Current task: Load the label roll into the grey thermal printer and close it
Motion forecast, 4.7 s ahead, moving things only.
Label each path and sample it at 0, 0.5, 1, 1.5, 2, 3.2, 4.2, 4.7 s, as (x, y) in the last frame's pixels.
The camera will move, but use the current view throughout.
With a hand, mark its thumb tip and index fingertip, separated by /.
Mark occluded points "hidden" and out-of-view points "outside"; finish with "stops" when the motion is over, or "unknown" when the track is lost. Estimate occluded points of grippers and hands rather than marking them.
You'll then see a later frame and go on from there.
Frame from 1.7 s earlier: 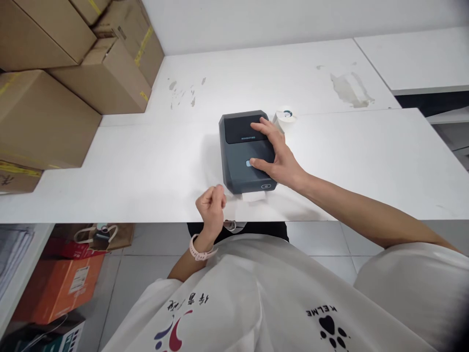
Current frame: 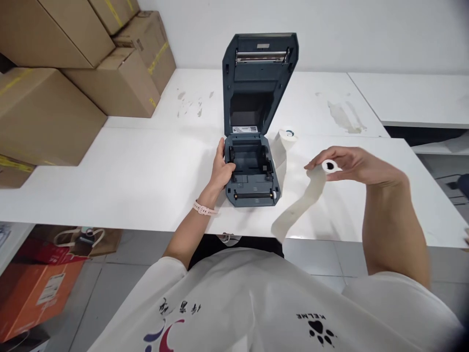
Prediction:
grey thermal printer: (251, 132) (251, 131) (252, 132) (250, 131) (249, 133) (252, 165) stops
small white paper roll: (325, 170) (302, 170) stops
large white label roll: (287, 139) (287, 139) (281, 131) (246, 158) stops
left hand: (236, 166)/(223, 136) (235, 166)/(224, 136) (235, 167)/(222, 137) (235, 167)/(222, 138) (234, 168)/(225, 140) (219, 144)/(222, 136) (258, 214)/(250, 233) (219, 193)/(225, 190)
right hand: (320, 178)/(312, 167) (300, 157)/(297, 134) (275, 145)/(272, 128) (245, 170)/(239, 155) (249, 210)/(240, 180) (272, 168)/(259, 156) (270, 177)/(277, 148) (257, 173)/(278, 134)

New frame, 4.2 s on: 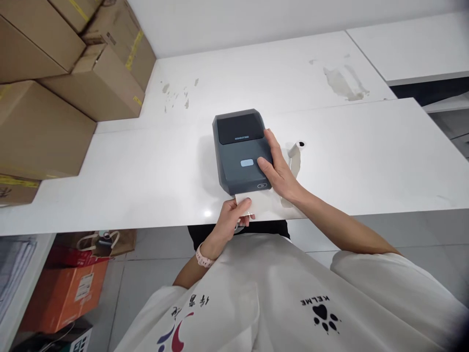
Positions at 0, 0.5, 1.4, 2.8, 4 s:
grey thermal printer: (241, 152) (241, 150) (237, 122) (237, 116) (237, 115)
small white paper roll: (298, 148) (298, 148) (298, 148) (298, 148) (234, 149)
large white label roll: (238, 146) (238, 146) (238, 146) (279, 118) (275, 117)
left hand: (251, 200)/(247, 220) (210, 184)/(217, 181) (229, 147)/(211, 114) (229, 154)/(209, 124) (228, 156)/(210, 125)
right hand: (258, 161)/(264, 129) (247, 159)/(264, 114) (279, 13)/(281, 7) (276, 129)/(276, 105) (236, 151)/(227, 148)

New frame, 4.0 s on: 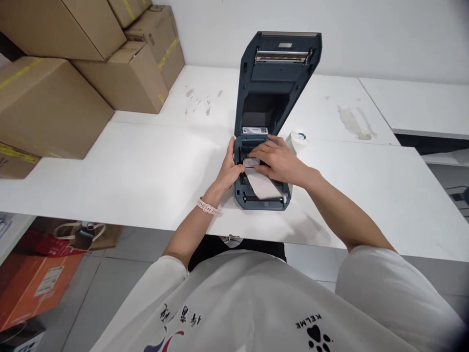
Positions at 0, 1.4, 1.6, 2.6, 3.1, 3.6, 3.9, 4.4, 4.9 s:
grey thermal printer: (262, 131) (260, 132) (261, 132) (264, 132) (262, 165) stops
left hand: (246, 168)/(232, 135) (251, 166)/(236, 132) (252, 165)/(235, 132) (225, 139)/(231, 132) (254, 165)/(236, 135) (245, 175)/(232, 154) (234, 200)/(231, 182) (261, 211)/(263, 229) (260, 211)/(260, 236)
right hand: (256, 165)/(246, 160) (260, 223)/(252, 189) (260, 222)/(252, 190) unknown

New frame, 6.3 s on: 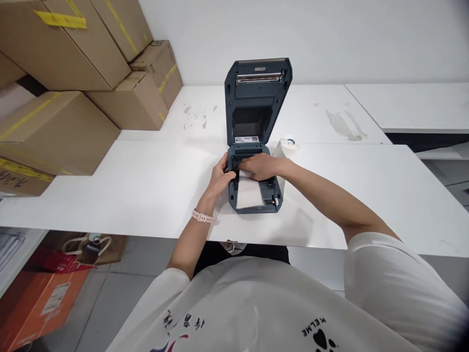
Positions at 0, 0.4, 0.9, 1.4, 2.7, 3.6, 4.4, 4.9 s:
grey thermal printer: (253, 140) (250, 141) (250, 142) (249, 141) (248, 141) (255, 167) (255, 172) (255, 174)
small white paper roll: (247, 172) (317, 169) (300, 174) stops
large white label roll: (288, 148) (288, 148) (289, 147) (281, 141) (251, 166) stops
left hand: (234, 176)/(235, 151) (235, 175)/(234, 149) (236, 175)/(231, 150) (236, 175)/(233, 150) (235, 174)/(231, 149) (215, 154)/(227, 150) (238, 191)/(220, 175) (262, 222)/(249, 238)
right hand: (252, 175)/(238, 172) (308, 179)/(305, 169) (292, 161)/(294, 137) (271, 154)/(271, 142) (253, 209)/(241, 192) (296, 120)/(266, 148) (264, 170)/(254, 173) (265, 173)/(254, 181)

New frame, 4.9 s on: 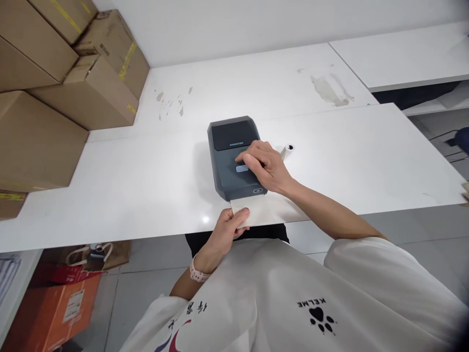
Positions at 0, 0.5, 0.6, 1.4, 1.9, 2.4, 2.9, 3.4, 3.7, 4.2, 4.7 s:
grey thermal printer: (237, 158) (236, 158) (237, 157) (235, 128) (234, 123) stops
small white paper roll: (288, 151) (288, 151) (288, 151) (288, 151) (288, 151) (288, 151) (288, 151) (297, 143) (268, 148) (229, 156) (229, 157)
large white label roll: (236, 151) (236, 151) (236, 151) (236, 151) (233, 151) (286, 114) (267, 130) stops
left hand: (251, 207)/(241, 225) (212, 197)/(216, 194) (214, 194)/(206, 178) (221, 150)/(204, 129) (222, 162)/(209, 136) stops
right hand: (246, 156)/(238, 166) (243, 180)/(237, 173) (254, 181)/(247, 155) (264, 60)/outside (230, 160)/(220, 144) (282, 142)/(272, 102) (266, 142)/(263, 121) (295, 155)/(283, 150) unknown

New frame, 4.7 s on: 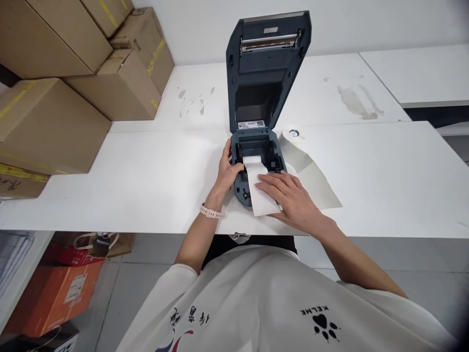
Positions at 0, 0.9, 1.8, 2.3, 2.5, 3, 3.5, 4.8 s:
grey thermal printer: (258, 126) (258, 127) (259, 128) (262, 166) (264, 164) (263, 162) (262, 164) (259, 126)
left hand: (244, 165)/(232, 137) (248, 161)/(232, 136) (250, 160)/(232, 137) (250, 176)/(227, 154) (254, 181)/(247, 164) (256, 209)/(256, 228) (260, 210)/(258, 227) (244, 168)/(236, 144)
right hand: (258, 214)/(253, 184) (262, 203)/(250, 185) (328, 8)/(276, 40) (281, 178)/(289, 147) (279, 177)/(293, 148) (280, 178)/(293, 145) (264, 173)/(285, 134) (258, 154)/(249, 157)

